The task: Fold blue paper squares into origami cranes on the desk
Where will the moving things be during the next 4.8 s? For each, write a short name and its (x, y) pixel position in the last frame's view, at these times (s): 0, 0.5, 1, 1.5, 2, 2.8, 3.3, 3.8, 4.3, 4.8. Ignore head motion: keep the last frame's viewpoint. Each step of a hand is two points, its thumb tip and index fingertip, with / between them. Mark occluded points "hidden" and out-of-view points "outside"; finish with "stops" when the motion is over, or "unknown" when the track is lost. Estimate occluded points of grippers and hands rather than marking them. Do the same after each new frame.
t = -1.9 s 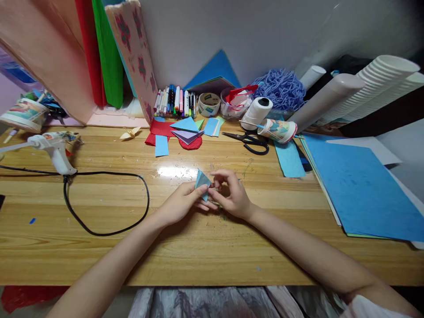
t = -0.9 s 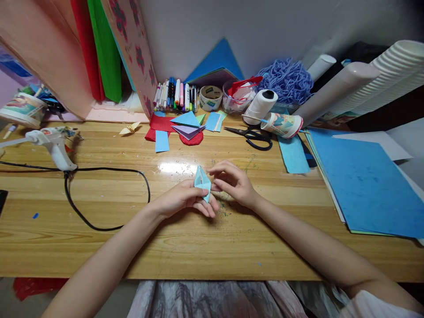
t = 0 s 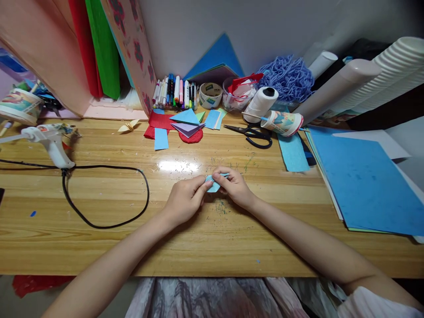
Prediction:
light blue folded origami paper: (213, 183) (214, 184) (214, 182) (207, 177) (199, 179) stops
left hand: (211, 183)/(203, 199) (214, 185)/(205, 198) (215, 180)/(214, 196) (207, 176)/(208, 182) (198, 176)/(200, 173) (200, 183)/(196, 182) (201, 180)/(195, 183) (199, 180)/(193, 183) (197, 181)/(189, 180) (197, 181)/(190, 179)
right hand: (212, 174)/(214, 184) (211, 177)/(214, 182) (210, 176)/(215, 182) (208, 178)/(210, 172) (206, 180)/(199, 174) (202, 184)/(206, 184) (204, 182)/(206, 184) (205, 180)/(205, 182) (204, 184)/(210, 177) (204, 185)/(209, 179)

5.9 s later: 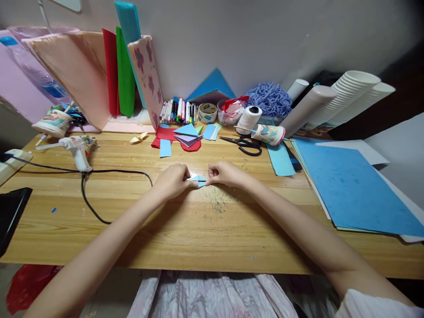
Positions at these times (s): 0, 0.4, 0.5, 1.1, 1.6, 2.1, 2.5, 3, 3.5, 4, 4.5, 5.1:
light blue folded origami paper: (199, 180) (199, 176) (199, 177) (199, 171) (202, 177) (200, 179) stops
left hand: (199, 183)/(189, 179) (204, 183)/(195, 183) (205, 183)/(199, 183) (201, 174)/(199, 172) (202, 174)/(202, 180) (201, 184)/(202, 174) (199, 182)/(200, 176) (199, 182)/(200, 177) (197, 185)/(197, 185) (200, 182)/(197, 183) (198, 184)/(200, 184) (200, 186)/(198, 188)
right hand: (207, 184)/(214, 179) (206, 178)/(208, 176) (208, 174)/(209, 175) (209, 177)/(205, 161) (207, 173)/(206, 166) (205, 178)/(200, 174) (205, 178)/(202, 177) (206, 179)/(203, 182) (208, 184)/(206, 181) (204, 184)/(206, 181) (210, 183)/(204, 180) (207, 186)/(204, 186)

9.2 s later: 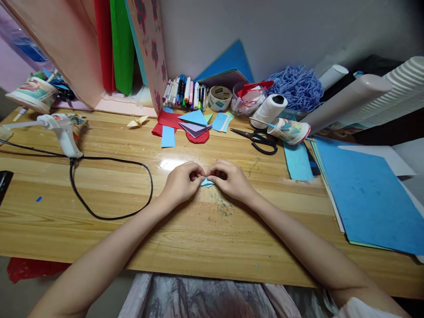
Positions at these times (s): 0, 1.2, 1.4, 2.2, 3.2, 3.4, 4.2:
left hand: (203, 177)/(204, 178) (204, 180)/(203, 185) (205, 175)/(201, 177) (206, 178)/(205, 178) (212, 179)/(210, 179) (213, 181)/(210, 182) (202, 176)/(206, 177)
right hand: (209, 177)/(208, 177) (218, 180)/(211, 182) (216, 183)/(210, 183) (211, 178)/(210, 179) (215, 185)/(210, 185) stops

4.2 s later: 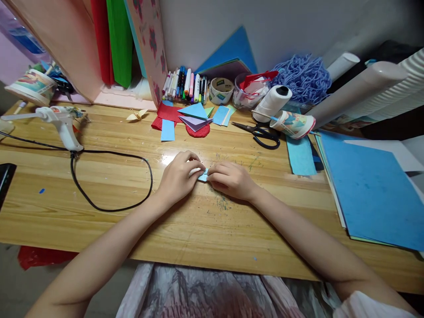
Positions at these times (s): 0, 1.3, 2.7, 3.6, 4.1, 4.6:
left hand: (202, 170)/(205, 171) (205, 180)/(198, 169) (202, 172)/(202, 172) (202, 171)/(201, 172) (201, 173)/(202, 174) (200, 180)/(203, 178)
right hand: (211, 179)/(210, 182) (205, 179)/(208, 178) (208, 172)/(208, 175) (210, 172)/(207, 172) (209, 173)/(207, 175) (213, 177)/(206, 177)

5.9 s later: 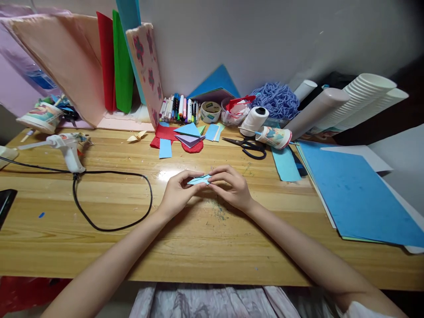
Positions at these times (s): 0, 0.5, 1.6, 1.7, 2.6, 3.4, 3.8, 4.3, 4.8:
left hand: (207, 184)/(205, 176) (205, 180)/(205, 179) (204, 182)/(200, 182) (204, 183)/(200, 183) (206, 184)/(202, 189) (202, 181)/(202, 178) (203, 186)/(200, 188) (203, 186)/(203, 185) (205, 186)/(205, 183)
right hand: (212, 184)/(209, 182) (205, 185)/(211, 173) (206, 184)/(207, 179) (206, 184)/(207, 181) (209, 187)/(206, 186) (209, 186)/(214, 177) (210, 186)/(211, 180) (210, 187)/(207, 182) (210, 185)/(207, 179)

